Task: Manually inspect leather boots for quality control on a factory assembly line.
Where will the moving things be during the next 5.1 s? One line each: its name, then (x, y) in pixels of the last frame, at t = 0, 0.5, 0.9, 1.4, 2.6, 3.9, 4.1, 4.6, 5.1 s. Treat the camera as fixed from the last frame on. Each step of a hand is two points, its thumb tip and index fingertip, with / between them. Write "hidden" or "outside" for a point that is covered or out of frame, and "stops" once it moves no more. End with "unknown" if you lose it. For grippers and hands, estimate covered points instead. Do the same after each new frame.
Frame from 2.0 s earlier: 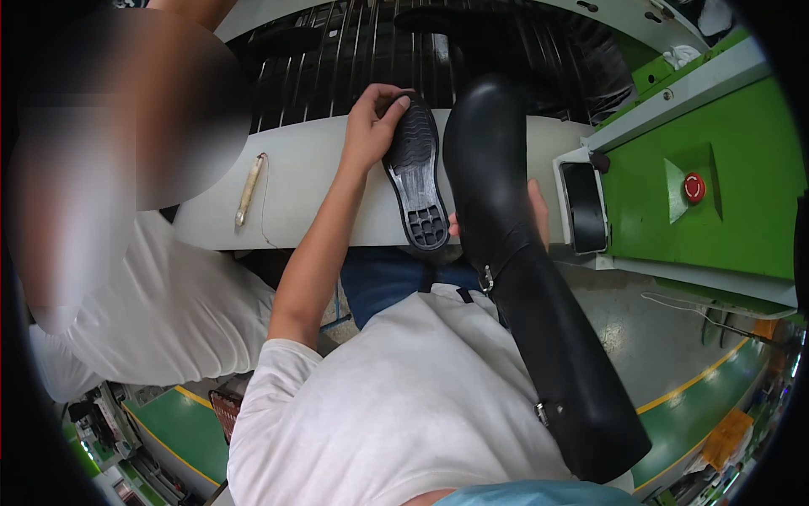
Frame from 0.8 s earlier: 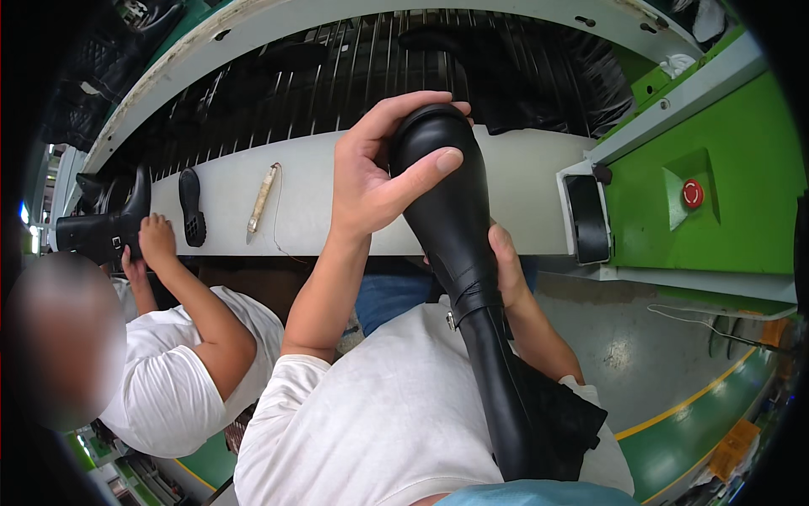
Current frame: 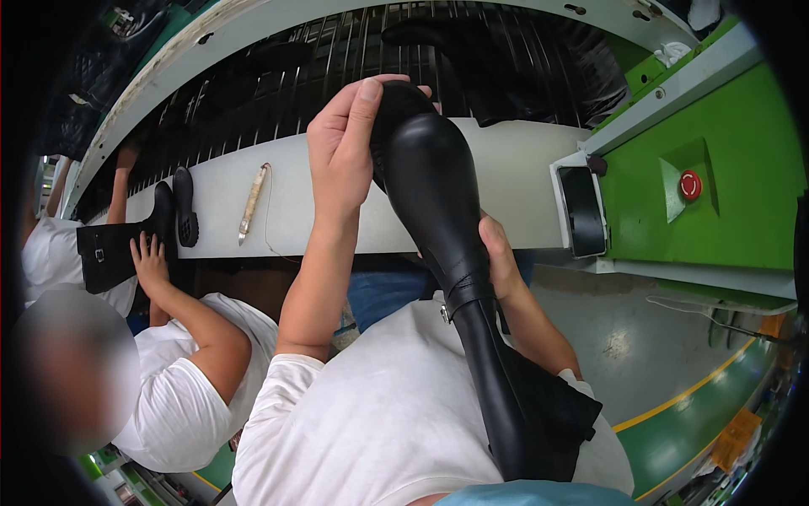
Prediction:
black leather boot with buckles: (470, 297) (470, 305) (470, 304) (471, 306) (465, 328) (499, 311) (511, 304) (527, 227) (426, 180)
black rubber sole: (392, 120) (403, 110) (407, 118) (408, 120) (396, 171) (417, 219) (422, 214) (440, 249) (454, 275)
left hand: (372, 85)/(408, 78) (440, 151)/(422, 86) (443, 162)/(428, 95) (450, 164)/(428, 102) (446, 235)/(424, 153) (385, 302)/(383, 217) (386, 301)/(386, 222) (394, 340)/(374, 240) (408, 295)/(383, 258)
right hand: (480, 215)/(435, 214) (486, 224)/(433, 215) (486, 229)/(431, 217) (485, 227)/(429, 218) (481, 269)/(434, 226) (508, 236)/(495, 212) (510, 237)/(487, 206) (509, 222)/(491, 177) (479, 175)/(497, 194)

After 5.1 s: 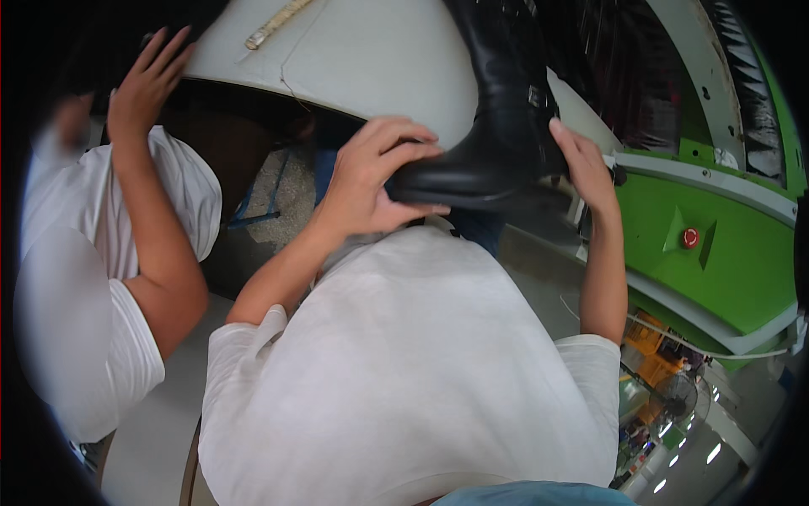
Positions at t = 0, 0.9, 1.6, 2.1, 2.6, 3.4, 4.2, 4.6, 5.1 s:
black leather boot with buckles: (508, 101) (513, 94) (513, 86) (520, 92) (514, 70) (557, 21) (547, 60) (561, 65) (577, 75)
black rubber sole: (487, 202) (481, 172) (487, 170) (498, 169) (507, 145) hidden (623, 114) (620, 111) (620, 118)
left hand: (437, 204)/(435, 153) (452, 187)/(455, 133) (447, 188)/(454, 141) (486, 177)/(485, 134) (485, 159)/(472, 132) unknown
right hand: (548, 127)/(541, 149) (479, 177)/(491, 159) (477, 183)/(490, 131) (507, 177)/(532, 153) (524, 118)/(548, 81) (624, 148)/(654, 96) (654, 118)/(606, 65) (649, 110)/(606, 65) (646, 111)/(618, 76)

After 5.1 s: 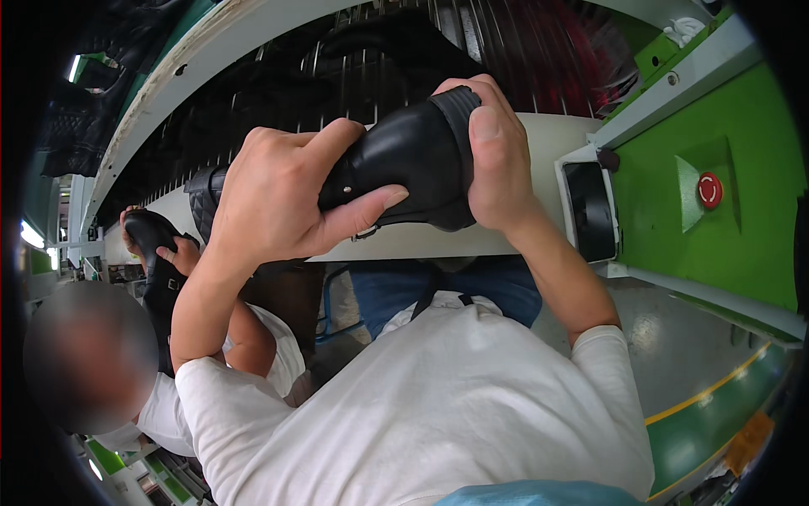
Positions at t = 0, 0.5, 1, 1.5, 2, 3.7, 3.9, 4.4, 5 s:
black leather boot with buckles: (360, 171) (354, 214) (380, 212) (407, 213) (403, 207) (399, 180) (402, 180) (471, 170) (427, 37)
black rubber sole: (463, 145) (433, 229) (426, 294) (461, 260) (464, 262) (414, 258) (418, 262) (412, 284) hidden
left hand: (373, 192)/(348, 140) (358, 246)/(347, 188) (414, 303)/(363, 235) (415, 283)/(374, 225) (412, 279)/(376, 228) (385, 260)/(354, 237) (385, 270)/(354, 243) (332, 298)/(274, 236) (340, 334)/(163, 195)
right hand: (469, 113)/(440, 97) (364, 260)/(375, 190) (419, 302)/(387, 275) (467, 245)/(454, 235) (465, 246)/(440, 191) (433, 242)/(435, 170) (415, 202)/(426, 157) (475, 252)/(493, 178) (370, 197)/(411, 143)

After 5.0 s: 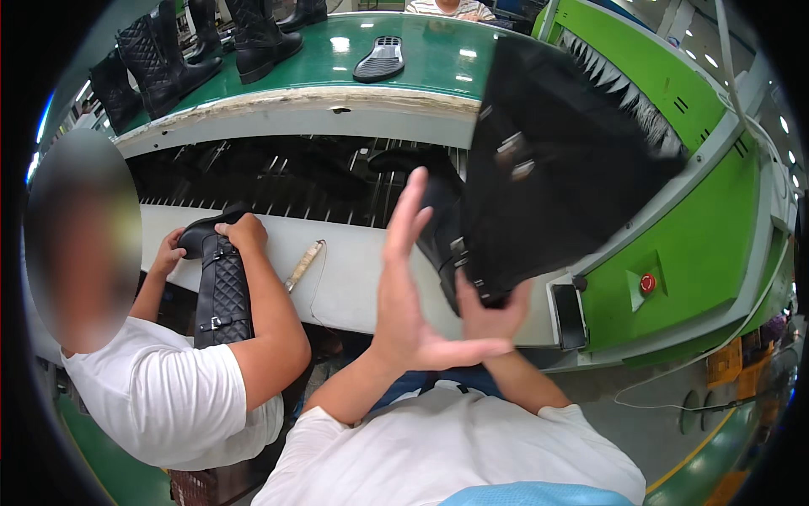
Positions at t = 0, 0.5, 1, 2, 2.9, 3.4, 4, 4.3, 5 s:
black leather boot with buckles: (525, 190) (476, 239) (475, 245) (287, 190) (322, 37) stops
black rubber sole: hidden hidden hidden (367, 218) (308, 69) stops
black leather boot with buckles: (411, 164) (411, 164) (411, 164) (411, 164) (411, 164) (453, 208) (506, 266) (529, 302) (543, 308)
black rubber sole: (380, 58) (380, 58) (380, 58) (380, 58) (380, 58) (370, 54) (347, 45) (442, 194) (445, 290)
left hand: (503, 322)/(415, 190) (491, 249)/(468, 208) (447, 231)/(440, 248) (270, 227)/(249, 218) (388, 77)/(358, 50) (376, 75)/(370, 49) (307, 14)/(290, 19) (435, 137)/(425, 116) (438, 260)/(443, 278)
right hand: (458, 276)/(499, 247) (516, 212)/(475, 227) (489, 215)/(480, 239) (457, 297)/(453, 297) (403, 178)/(412, 147) (479, 205)/(472, 189) (485, 221)/(467, 239) (522, 240)/(497, 250) (543, 253)/(507, 261)

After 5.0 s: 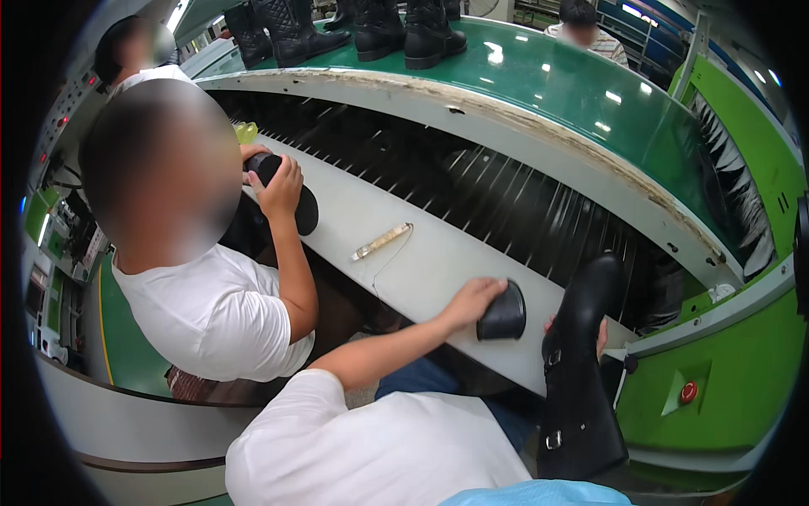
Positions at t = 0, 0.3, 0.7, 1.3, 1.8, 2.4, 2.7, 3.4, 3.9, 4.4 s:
black leather boot with buckles: (575, 367) (589, 377) (556, 404) (515, 398) (516, 399) (547, 412) (548, 407) (521, 373) (503, 383) (546, 410)
black rubber sole: (503, 311) (506, 254) (502, 290) (493, 276) (474, 296) (474, 296) (474, 296) hidden hidden (476, 299)
left hand: (506, 279)/(504, 298) (508, 200)/(505, 214) (525, 230)/(530, 245) (493, 226)/(537, 238) (553, 332)/(561, 280) (495, 255)/(475, 221) (492, 282)/(485, 227) (546, 423)/(575, 286) (476, 429)/(566, 288) (474, 256)/(463, 232)
right hand: (607, 314)/(570, 308) (607, 312)/(559, 307) (595, 353)/(540, 332) (549, 362)/(501, 335) (545, 376)/(525, 336) (570, 332)/(524, 323) (570, 328)/(527, 321) (578, 322)/(537, 308) (567, 323)/(527, 308) (566, 349)/(518, 336)

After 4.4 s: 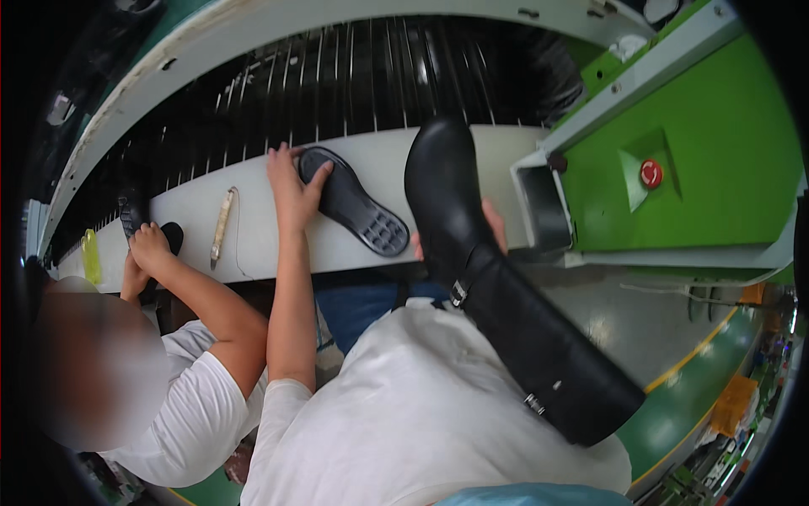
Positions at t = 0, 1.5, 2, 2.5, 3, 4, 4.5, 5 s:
black leather boot with buckles: (490, 285) (449, 313) (448, 313) (450, 316) (450, 320) (453, 325) (451, 337) (446, 331)
black rubber sole: (351, 202) (381, 134) (380, 144) (381, 145) (383, 150) (386, 165) (376, 177) (345, 197)
left hand: (319, 166)/(293, 153) (412, 185)/(398, 114) (411, 194)/(397, 125) (413, 197)/(400, 125) (415, 201)/(400, 132) (417, 219)/(396, 139) (419, 240)/(387, 162) (366, 267)/(311, 175)
right hand: (474, 191)/(412, 213) (468, 232)/(403, 226) (465, 238)/(404, 229) (465, 243)/(406, 231) (468, 245)/(408, 232) (469, 253)/(408, 242) (456, 272)/(406, 232) (446, 245)/(442, 216)

